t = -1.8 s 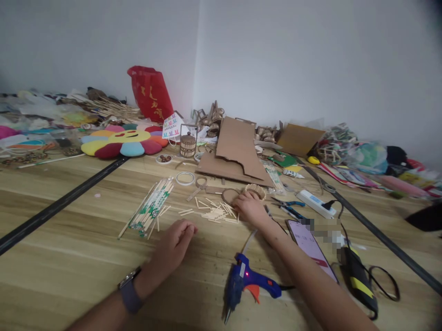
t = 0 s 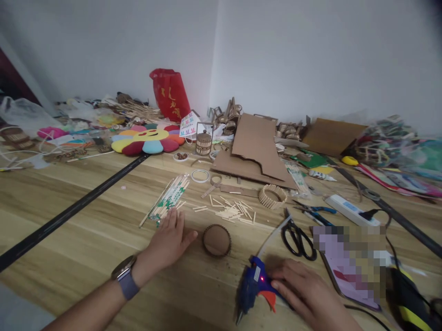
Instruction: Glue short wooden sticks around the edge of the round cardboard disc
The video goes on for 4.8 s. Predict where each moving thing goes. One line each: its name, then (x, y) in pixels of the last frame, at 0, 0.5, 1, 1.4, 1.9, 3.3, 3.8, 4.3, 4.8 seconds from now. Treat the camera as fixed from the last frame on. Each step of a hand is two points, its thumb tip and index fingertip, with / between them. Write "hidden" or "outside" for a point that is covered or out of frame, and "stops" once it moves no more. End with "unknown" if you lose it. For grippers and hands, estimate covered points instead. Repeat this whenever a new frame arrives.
blue hot glue gun: (257, 283) (265, 284) (269, 285) (266, 285) (270, 286) (283, 281) (262, 257) (262, 266) (259, 267)
left hand: (195, 233)/(183, 213) (201, 220)/(194, 202) (210, 227)/(214, 212) (233, 218)/(233, 206) (218, 206)/(222, 197) (206, 266)/(218, 221) (208, 255)/(220, 224) (213, 252)/(220, 221) (215, 254)/(220, 224)
right hand: (271, 280)/(268, 283) (274, 289)/(269, 290) (273, 290)/(267, 291) (278, 299)/(264, 285) (284, 298)/(271, 286) (271, 284)/(276, 284) (248, 266)/(248, 263) (244, 271)/(256, 278) (241, 273)/(254, 279)

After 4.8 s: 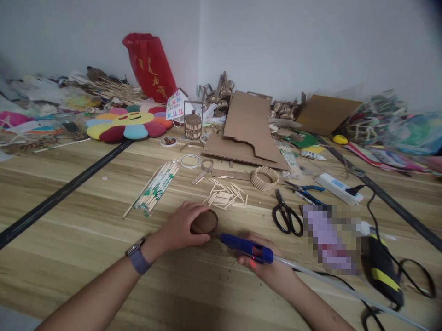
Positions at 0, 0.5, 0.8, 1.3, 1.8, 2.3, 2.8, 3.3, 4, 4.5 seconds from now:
round cardboard disc: (204, 222) (204, 222) (197, 209) (208, 219) (211, 228) (210, 230) (209, 229) (204, 224) stops
blue hot glue gun: (251, 249) (251, 250) (246, 263) (241, 285) (241, 285) (241, 285) (241, 285) (241, 285) (256, 281) (266, 234)
left hand: (208, 238)/(212, 209) (208, 237)/(211, 209) (203, 219)/(201, 193) (213, 227)/(211, 205) (224, 244)/(218, 212) (226, 252)/(217, 210) (220, 241)/(215, 212) (198, 238)/(211, 209) (201, 235)/(212, 212) (203, 235)/(211, 214)
right hand: (233, 255)/(246, 258) (236, 256)/(246, 258) (239, 284)/(242, 278) (242, 238)/(236, 239) (234, 240)/(222, 236) (228, 237)/(224, 237) (227, 234)/(221, 235) (257, 291)/(255, 280) (278, 290)/(268, 279) (252, 240)/(252, 241)

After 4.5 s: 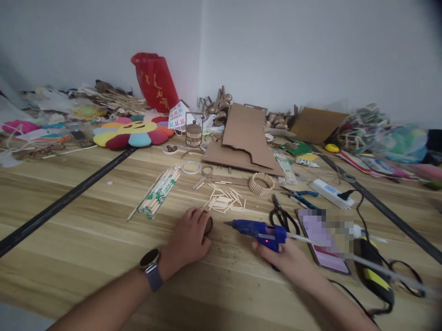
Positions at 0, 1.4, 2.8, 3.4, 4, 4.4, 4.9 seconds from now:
blue hot glue gun: (262, 234) (238, 243) (236, 244) (236, 244) (238, 243) (239, 243) (244, 258)
right hand: (249, 240)/(250, 242) (228, 251)/(230, 247) (227, 251)/(229, 248) (227, 251)/(230, 252) (229, 250)/(229, 249) (232, 250)/(232, 246) (243, 252)/(262, 265)

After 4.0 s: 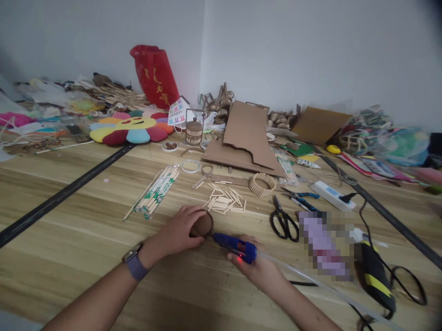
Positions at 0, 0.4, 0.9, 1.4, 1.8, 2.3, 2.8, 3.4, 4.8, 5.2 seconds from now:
blue hot glue gun: (238, 247) (240, 247) (244, 263) (242, 272) stops
short wooden stick: hidden hidden hidden hidden (223, 198) (212, 235) stops
right hand: (228, 252)/(228, 251) (231, 252)/(231, 248) (242, 255)/(261, 269) (226, 210)/(222, 208) (230, 205)/(224, 204) (215, 238)/(211, 238) (212, 237)/(208, 236) stops

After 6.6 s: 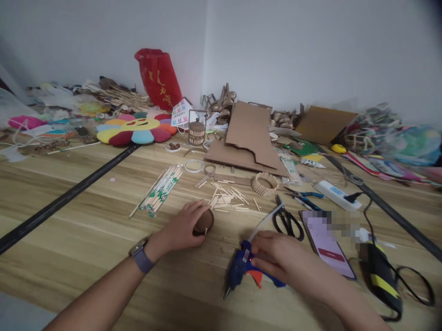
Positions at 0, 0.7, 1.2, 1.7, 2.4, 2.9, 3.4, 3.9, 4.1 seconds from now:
blue hot glue gun: (246, 263) (249, 256) (266, 240) (244, 240) (236, 241) (236, 241) (238, 237) (245, 258) (246, 260)
right hand: (252, 257)/(253, 262) (265, 266)/(253, 256) (252, 250)/(250, 245) (232, 247)/(233, 244) (227, 248)/(228, 247) (228, 247)/(229, 247) (229, 242)/(228, 239) (240, 252)/(258, 271) (253, 233)/(262, 246)

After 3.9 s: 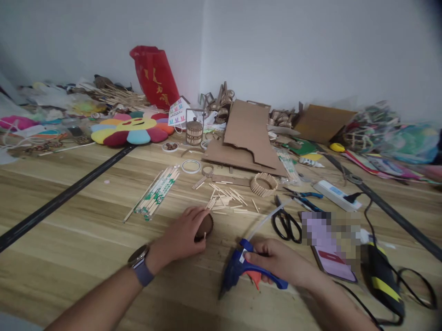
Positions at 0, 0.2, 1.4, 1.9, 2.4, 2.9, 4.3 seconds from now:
short wooden stick: (255, 205) (255, 205) (255, 203) (249, 203) (212, 235) (209, 235) (208, 234)
right hand: (239, 256)/(258, 275) (252, 235)/(262, 249) (261, 204)/(255, 203) (253, 204)/(249, 204) (217, 235)/(212, 237) (214, 234)/(208, 237) (210, 232)/(209, 236)

